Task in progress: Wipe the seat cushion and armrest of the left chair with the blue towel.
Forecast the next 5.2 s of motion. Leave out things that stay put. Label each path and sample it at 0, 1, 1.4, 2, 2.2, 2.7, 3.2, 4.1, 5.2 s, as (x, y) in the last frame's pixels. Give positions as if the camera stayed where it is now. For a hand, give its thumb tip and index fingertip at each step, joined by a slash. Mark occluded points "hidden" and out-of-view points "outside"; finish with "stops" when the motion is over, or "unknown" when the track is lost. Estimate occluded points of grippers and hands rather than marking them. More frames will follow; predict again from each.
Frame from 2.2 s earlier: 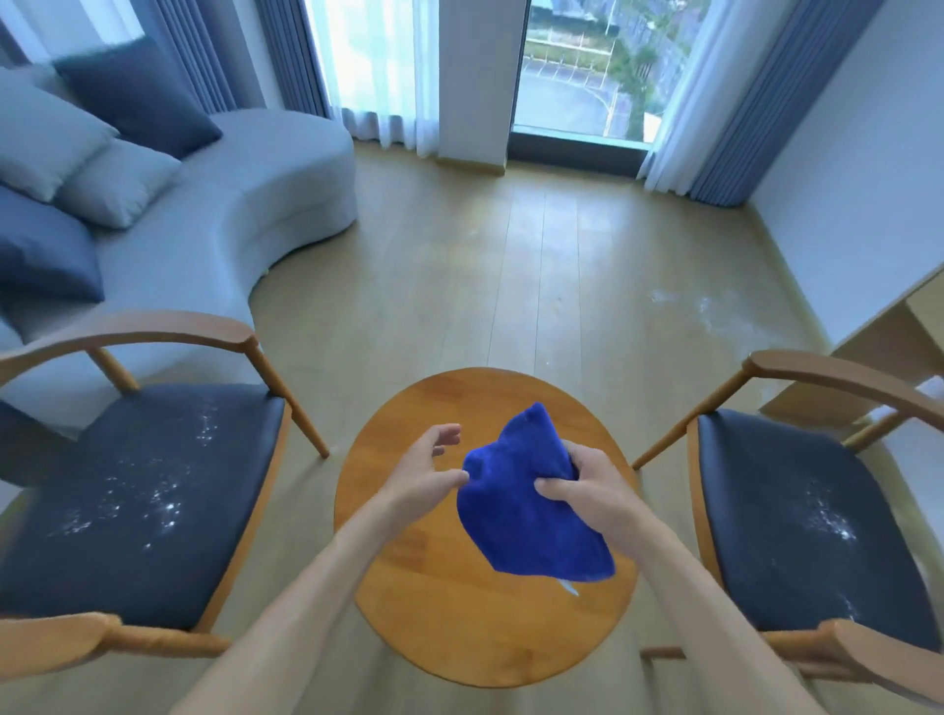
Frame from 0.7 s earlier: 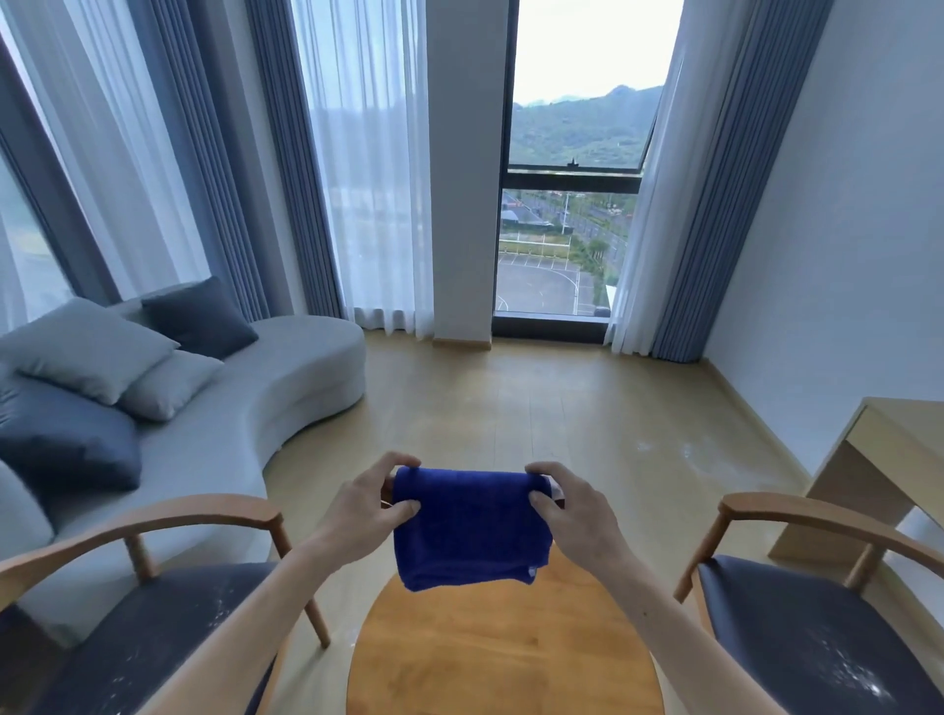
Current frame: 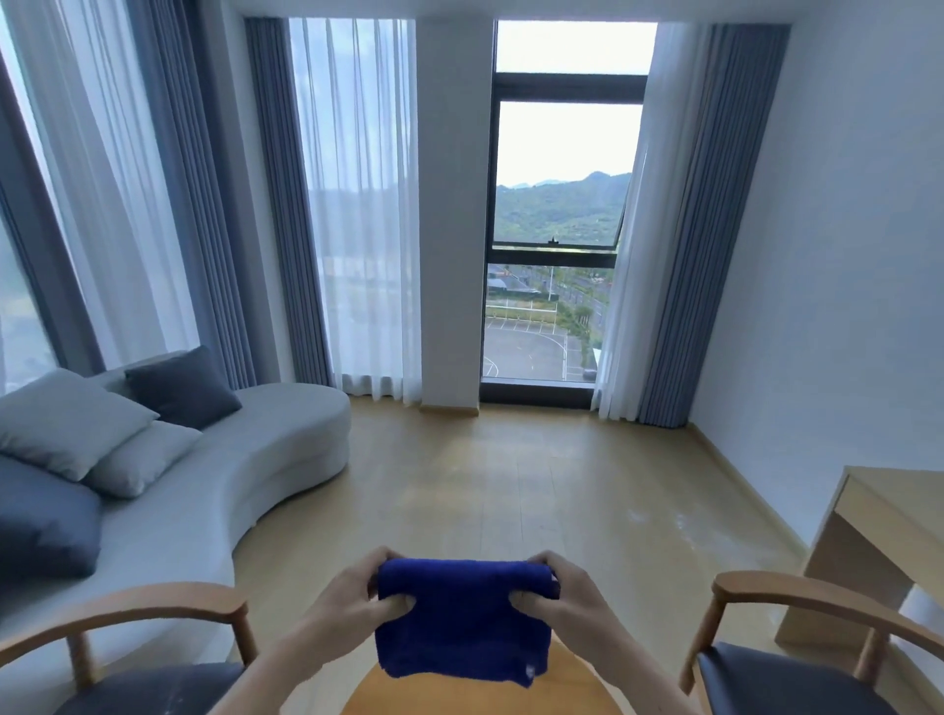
blue towel: (463, 616) (350, 692) outside outside outside (158, 682) (155, 695) outside outside
left hand: (409, 598)/(410, 576) (352, 697)/(342, 664) outside/(59, 708) outside outside outside outside outside outside
right hand: (513, 594)/(514, 580) (373, 635)/(354, 601) outside/(156, 644) outside outside/(23, 693) (151, 685)/(157, 658) outside/(144, 694) outside outside

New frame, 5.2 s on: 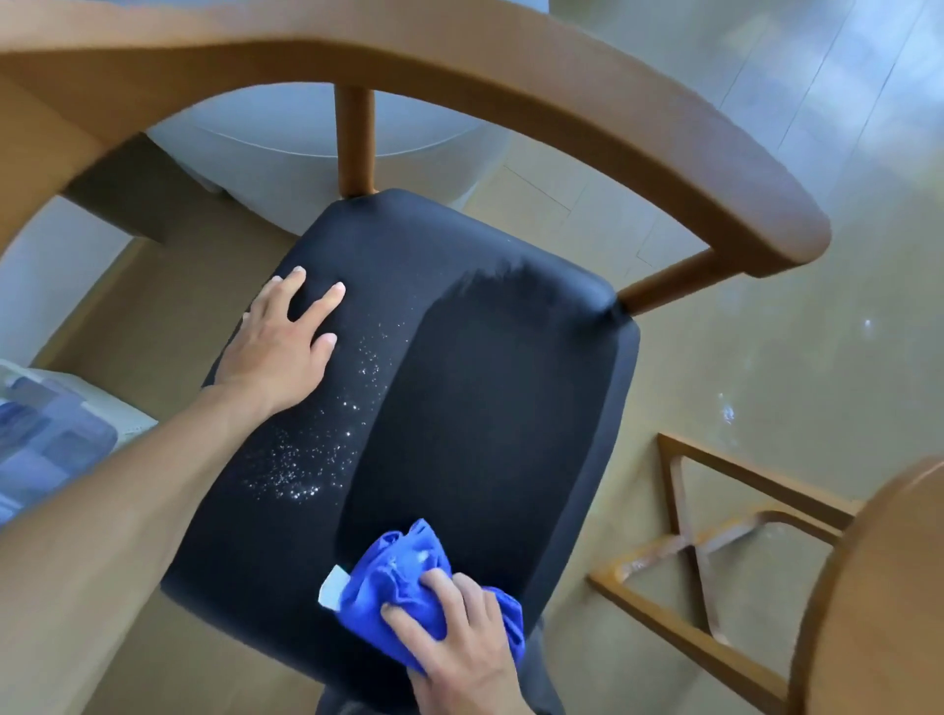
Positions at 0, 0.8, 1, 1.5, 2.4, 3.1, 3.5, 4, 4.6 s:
blue towel: (420, 601) (524, 261) (498, 272) (489, 278) (318, 487) (429, 268) (231, 543) (412, 494) (408, 535)
left hand: (324, 330)/(333, 283) (251, 365)/(268, 318) (251, 365)/(268, 318) (250, 366)/(266, 319) (231, 360)/(264, 317) (206, 358)/(256, 314) (211, 324)/(231, 305) (283, 378)/(276, 331) (313, 461)/(297, 390)
right hand: (412, 627)/(387, 614) (497, 259)/(510, 223) (468, 285)/(476, 249) (460, 291)/(469, 252) (321, 528)/(288, 499) (404, 284)/(408, 244) (223, 584)/(191, 564) (426, 515)/(386, 514) (422, 572)/(378, 542)

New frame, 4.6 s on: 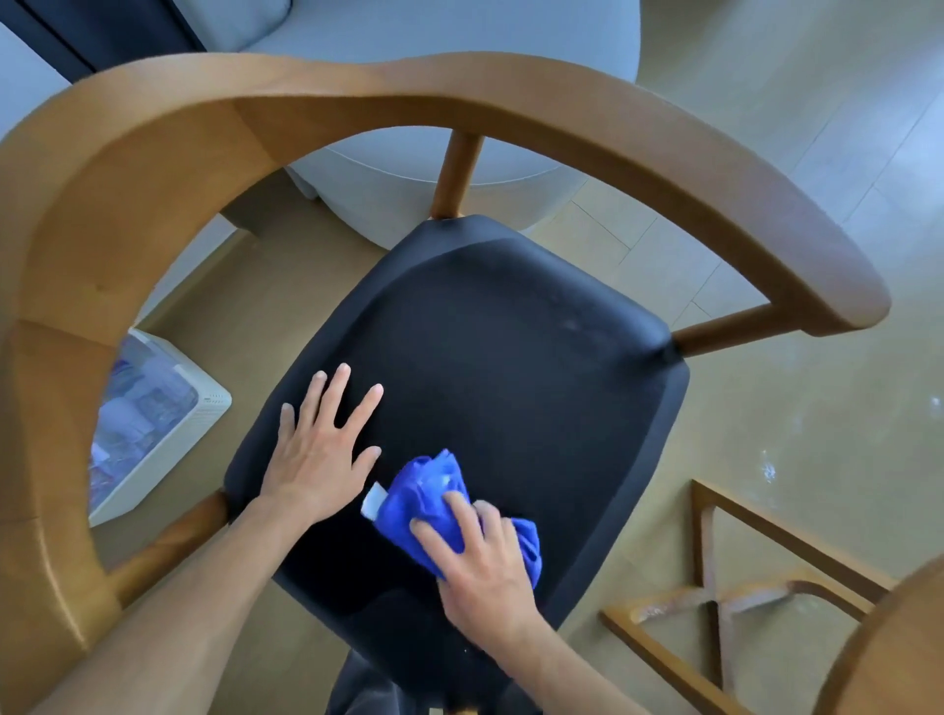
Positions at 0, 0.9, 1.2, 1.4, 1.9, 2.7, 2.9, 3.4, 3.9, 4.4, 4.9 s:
blue towel: (450, 523) (645, 418) (538, 539) (513, 577) (680, 430) (501, 402) (505, 404) (535, 346) (628, 359) (484, 274) (373, 334)
left hand: (375, 443)/(371, 379) (467, 472)/(439, 400) (470, 471)/(439, 398) (467, 477)/(442, 398) (443, 484)/(452, 386) (479, 436)/(519, 370) (521, 429)/(510, 320) (528, 393)/(562, 331) (629, 395)/(663, 365) (492, 296)/(511, 257) (395, 333)/(391, 302)
right hand: (458, 560)/(423, 525) (612, 430)/(630, 394) (520, 579)/(515, 529) (508, 629)/(492, 573) (668, 415)/(704, 395) (585, 484)/(603, 458) (562, 485)/(588, 461) (544, 479)/(567, 445) (525, 483)/(565, 446) (530, 478)/(567, 441) (533, 478)/(567, 444)

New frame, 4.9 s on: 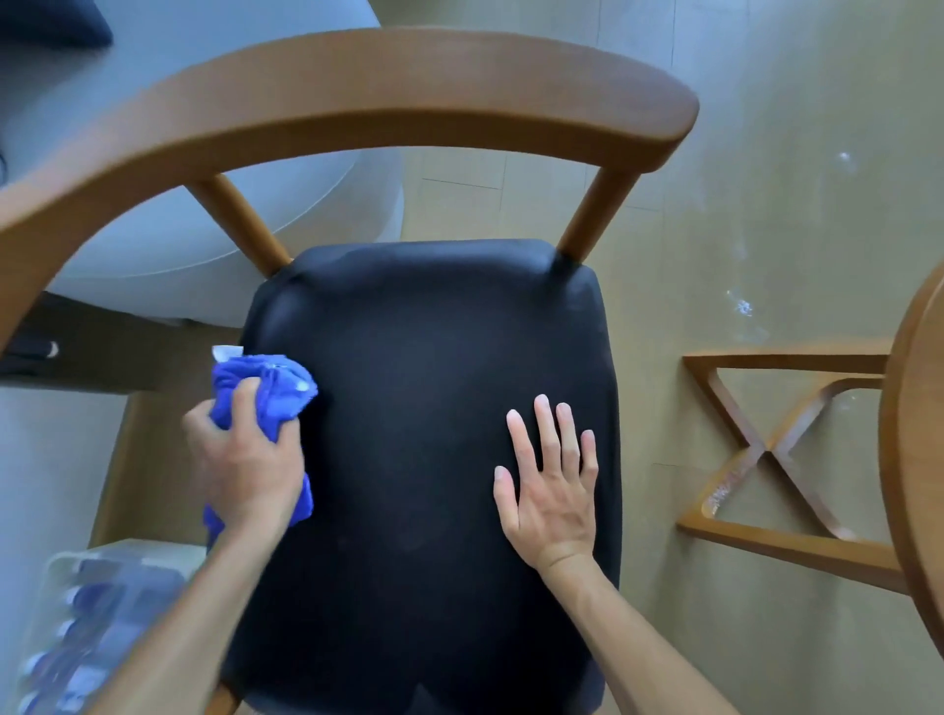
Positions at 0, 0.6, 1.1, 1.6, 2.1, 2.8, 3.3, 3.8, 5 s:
blue towel: (261, 431) (361, 431) (316, 525) (464, 545) (408, 587) (539, 553) (529, 526) (553, 300) (543, 287)
left hand: (284, 415)/(261, 389) (367, 470)/(364, 412) (343, 528)/(301, 482) (467, 589)/(470, 516) (444, 605)/(402, 549) (401, 484)/(386, 431) (381, 476)/(356, 425) stops
right hand: (507, 465)/(520, 412) (524, 461)/(525, 413) (525, 461)/(524, 413) (544, 460)/(527, 422) (555, 469)/(529, 432) (496, 616)/(508, 534) (527, 551)/(499, 512) (540, 302)/(545, 259) (525, 281)/(536, 240)

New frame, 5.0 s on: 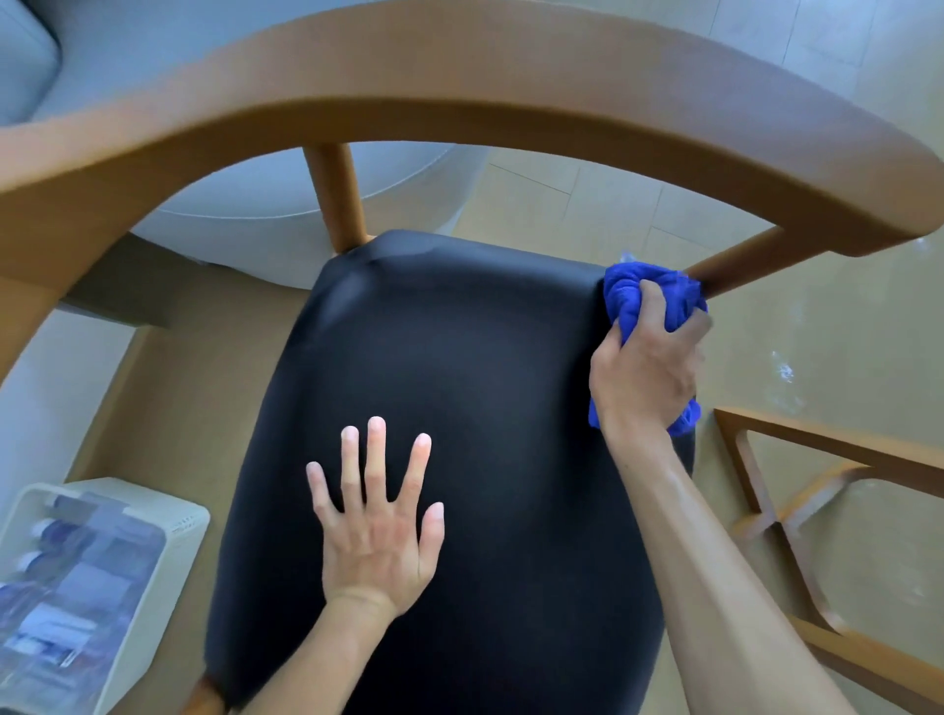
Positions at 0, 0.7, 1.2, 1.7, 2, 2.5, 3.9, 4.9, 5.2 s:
blue towel: (649, 336) (540, 290) (416, 326) (421, 628) (496, 468) (509, 493) (266, 632) outside (445, 701)
left hand: (429, 499)/(412, 431) (431, 502)/(415, 433) (366, 506)/(364, 470) (281, 614)/(272, 554) (316, 591)/(266, 544) (370, 580)/(263, 555) (503, 622)/(394, 624) (628, 707)/(562, 671) outside/(557, 668)
right hand: (630, 325)/(652, 282) (524, 283)/(528, 241) (384, 343)/(385, 300) (450, 658)/(383, 648) (499, 484)/(458, 453) (512, 534)/(480, 486) (298, 662)/(237, 659) outside (486, 691)/outside

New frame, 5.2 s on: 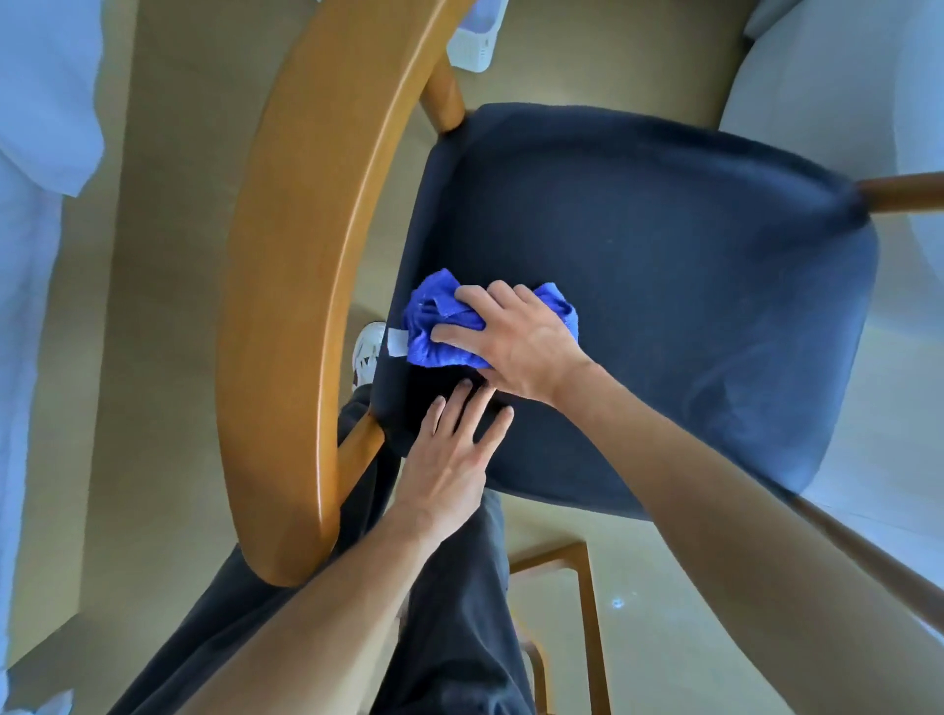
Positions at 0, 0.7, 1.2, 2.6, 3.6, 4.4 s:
blue towel: (475, 321) (617, 411) (611, 454) (740, 530) (570, 347) (779, 373)
left hand: (469, 466)/(495, 411) (481, 350)/(492, 311) (470, 319)/(491, 287) (537, 352)/(561, 300) (610, 238)/(658, 258) (587, 280)/(594, 211)
right hand: (484, 354)/(450, 331) (581, 416)/(628, 380) (612, 487)/(599, 442) (744, 527)/(793, 533) (537, 360)/(562, 318) (769, 353)/(829, 348)

